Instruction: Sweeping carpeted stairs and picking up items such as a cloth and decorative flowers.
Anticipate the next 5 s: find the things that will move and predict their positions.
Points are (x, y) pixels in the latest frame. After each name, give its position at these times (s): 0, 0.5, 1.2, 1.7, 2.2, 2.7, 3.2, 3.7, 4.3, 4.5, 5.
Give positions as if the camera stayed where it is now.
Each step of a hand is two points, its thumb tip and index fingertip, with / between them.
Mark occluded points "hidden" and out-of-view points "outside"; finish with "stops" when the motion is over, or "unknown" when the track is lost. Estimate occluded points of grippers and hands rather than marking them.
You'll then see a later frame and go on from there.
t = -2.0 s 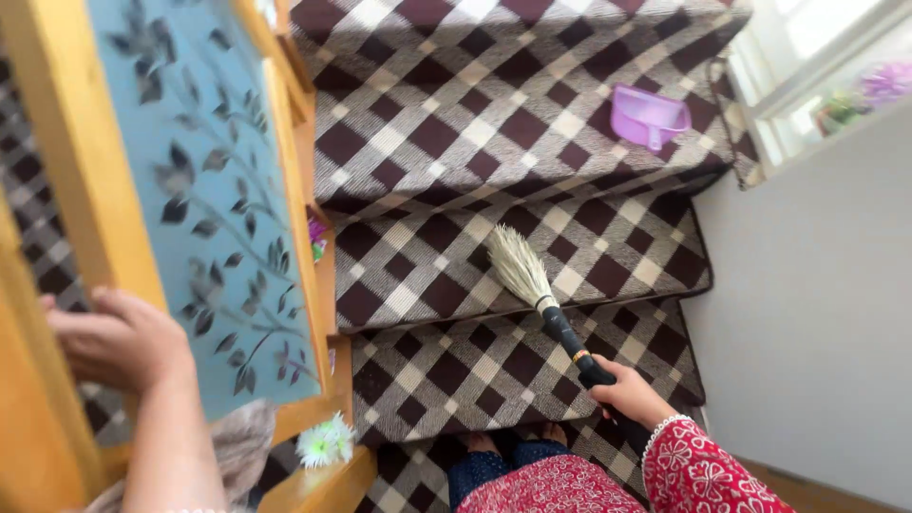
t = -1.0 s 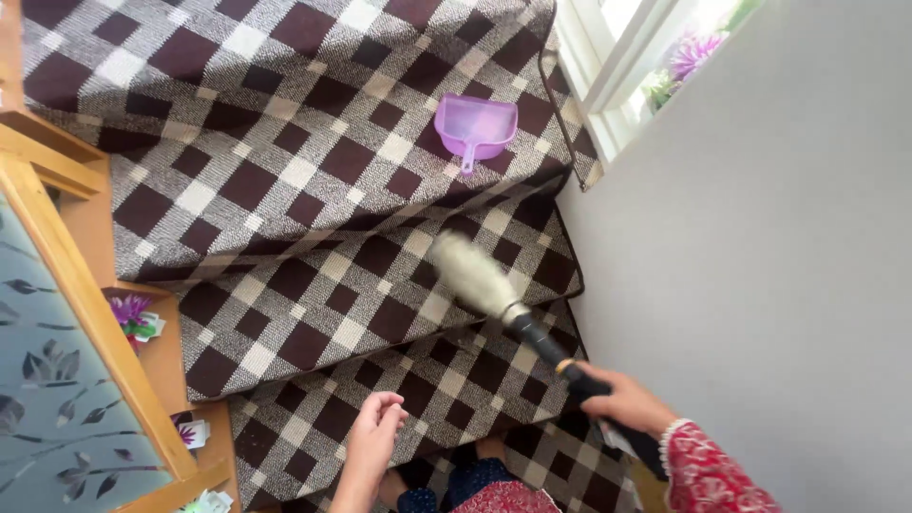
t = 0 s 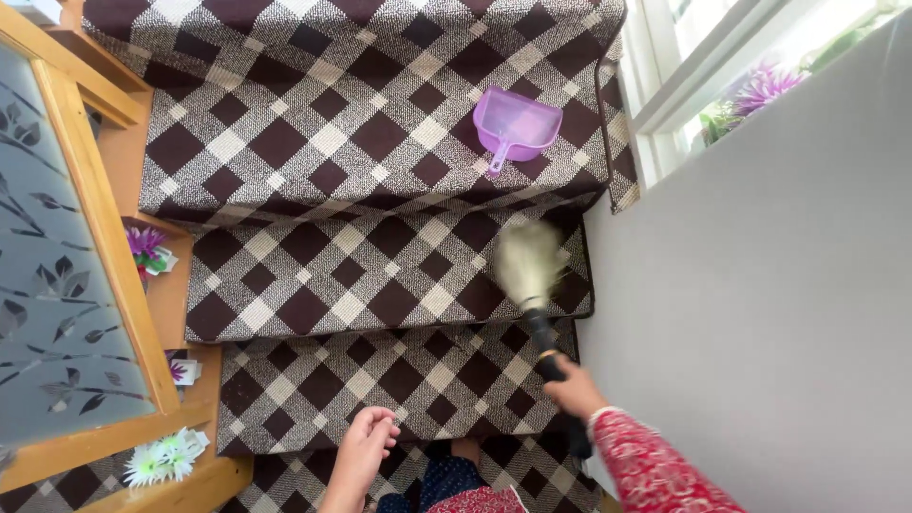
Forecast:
straw hand broom with black handle: (539, 322) (551, 324) (549, 311) (416, 357) (387, 376) (448, 312) (365, 331) (307, 371) (335, 334) (316, 321) (254, 359)
left hand: (387, 418)/(394, 414) (380, 419)/(392, 417) (372, 428)/(383, 425) (368, 423)/(380, 422) (353, 421)/(367, 418) (284, 403)/(295, 399) outside outside outside outside outside
right hand: (549, 388)/(549, 361) (583, 402)/(575, 363) (567, 390)/(563, 358) (478, 418)/(465, 379) (441, 426)/(428, 396) (458, 365)/(461, 346) (404, 407)/(405, 364) (357, 428)/(359, 390) (370, 376)/(377, 350) (375, 365)/(366, 331) (321, 384)/(311, 354)

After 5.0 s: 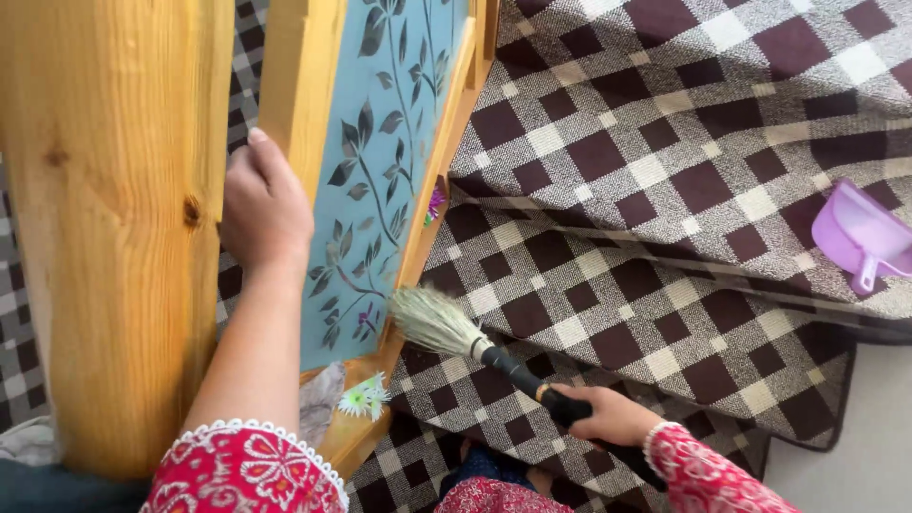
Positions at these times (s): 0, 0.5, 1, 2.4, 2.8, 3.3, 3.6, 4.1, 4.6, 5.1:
straw hand broom with black handle: (494, 358) (508, 307) (508, 300) (505, 257) (512, 252) (508, 279) (503, 325) (505, 319) (512, 288) (519, 335)
left hand: (258, 129)/(275, 156) (261, 141)/(279, 161) (257, 126)/(275, 155) (247, 124)/(271, 157) (243, 123)/(269, 154) (244, 127)/(267, 153) (239, 122)/(265, 152) (232, 121)/(256, 157) (225, 120)/(250, 156) (220, 115)/(245, 151)
right hand: (572, 430)/(549, 381) (575, 365)/(558, 331) (573, 347)/(555, 311) (570, 298)/(553, 272) (568, 295)/(553, 272) (564, 329)/(545, 296) (590, 373)/(554, 334) (588, 368)/(552, 329) (596, 334)/(563, 294) (613, 390)/(577, 345)

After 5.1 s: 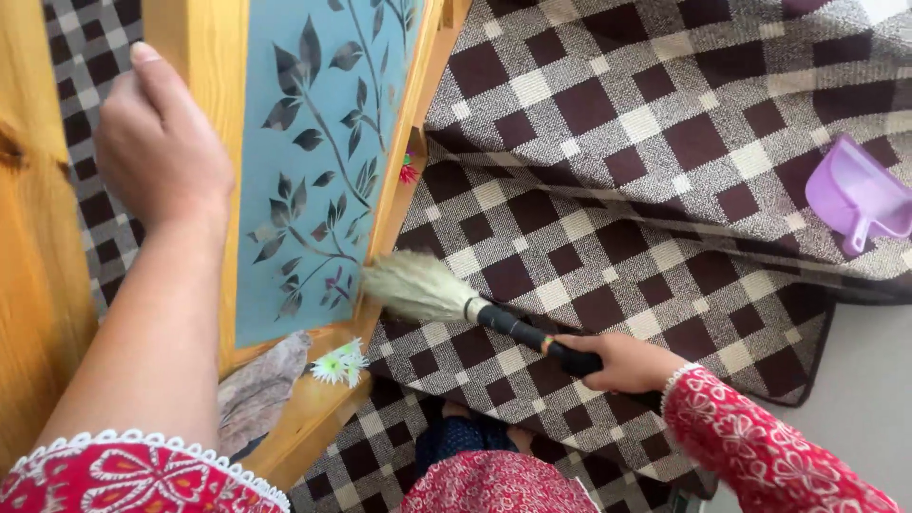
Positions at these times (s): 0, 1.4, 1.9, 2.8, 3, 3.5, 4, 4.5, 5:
straw hand broom with black handle: (494, 319) (493, 295) (468, 305) (535, 303) (487, 335) (575, 382) (631, 474) outside outside
left hand: (140, 57)/(180, 104) (158, 26)/(198, 83) (148, 39)/(171, 51) (164, 36)/(156, 24) (158, 25)/(184, 55) (213, 98)/(137, 52) (491, 463)/(500, 462) outside outside
right hand: (588, 379)/(555, 331) (567, 370)/(545, 319) (546, 373)/(524, 331) (538, 384)/(547, 342) (518, 414)/(527, 370) (573, 463)/(581, 427) outside outside outside

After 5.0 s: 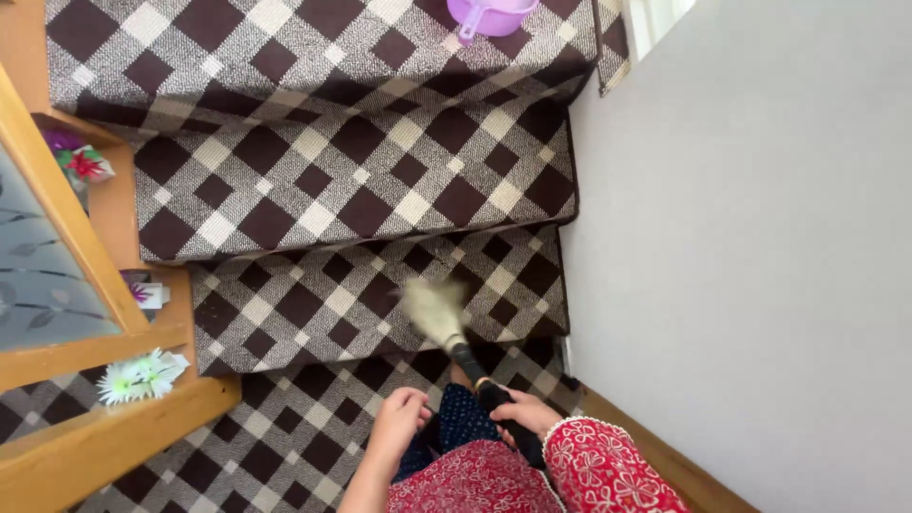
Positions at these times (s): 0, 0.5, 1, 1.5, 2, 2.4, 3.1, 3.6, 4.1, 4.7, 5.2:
straw hand broom with black handle: (463, 356) (543, 364) (521, 334) (420, 366) (393, 356) (433, 354) (400, 329) (299, 387) (271, 420) (237, 369) (237, 393)
left hand: (419, 395)/(428, 399) (402, 392)/(413, 394) (398, 394)/(410, 394) (381, 407)/(394, 408) (359, 433)/(372, 431) (331, 446)/(347, 443) (287, 457)/(303, 451) (277, 462)/(294, 453) (268, 465)/(284, 456) stops
right hand: (495, 416)/(490, 386) (538, 414)/(539, 405) (537, 399)/(540, 377) (474, 432)/(465, 389) (432, 412)/(431, 380) (449, 432)/(462, 390) (413, 402)/(424, 365) (354, 459)/(353, 408) (335, 474)/(328, 427) (309, 380)/(280, 353) (304, 396)/(285, 373)

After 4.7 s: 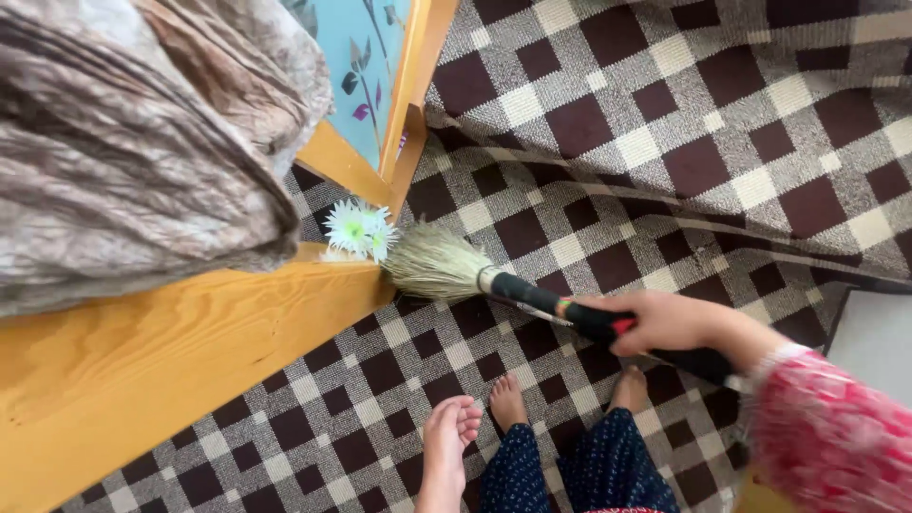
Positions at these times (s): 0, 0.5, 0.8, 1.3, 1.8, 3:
straw hand broom with black handle: (510, 288) (499, 315) (554, 248) (546, 296) (541, 329) (645, 269)
left hand: (454, 403)/(472, 398) (457, 399)/(474, 395) (455, 403)/(473, 398) (465, 412)/(480, 403) (531, 428)/(539, 415) (594, 440)/(605, 426)
right hand: (614, 349)/(568, 295) (606, 365)/(559, 320) (639, 338)/(613, 281) (654, 386)/(617, 327) (682, 393)/(630, 338) (795, 368)/(741, 303)

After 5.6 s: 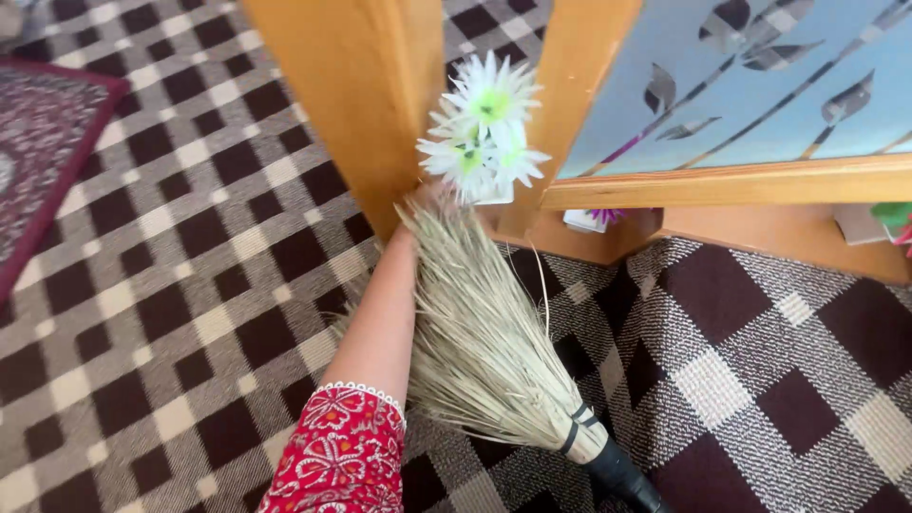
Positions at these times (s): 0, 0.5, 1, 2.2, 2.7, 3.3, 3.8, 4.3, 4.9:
straw hand broom with black handle: hidden hidden (652, 358) (568, 349) (566, 341) (559, 312) (547, 331) (655, 385) (654, 302)
white artificial flowers in small white pot: (483, 140) (389, 178) (346, 382) (862, 314) (876, 312) outside stops
left hand: (453, 184)/(453, 172) (361, 189)/(362, 173) (350, 261)/(343, 275) (722, 309)/(712, 311) (718, 305)/(697, 311) (576, 353)/(534, 380) (587, 415)/(574, 403) (595, 487)/(569, 446) (623, 381)/(603, 352)

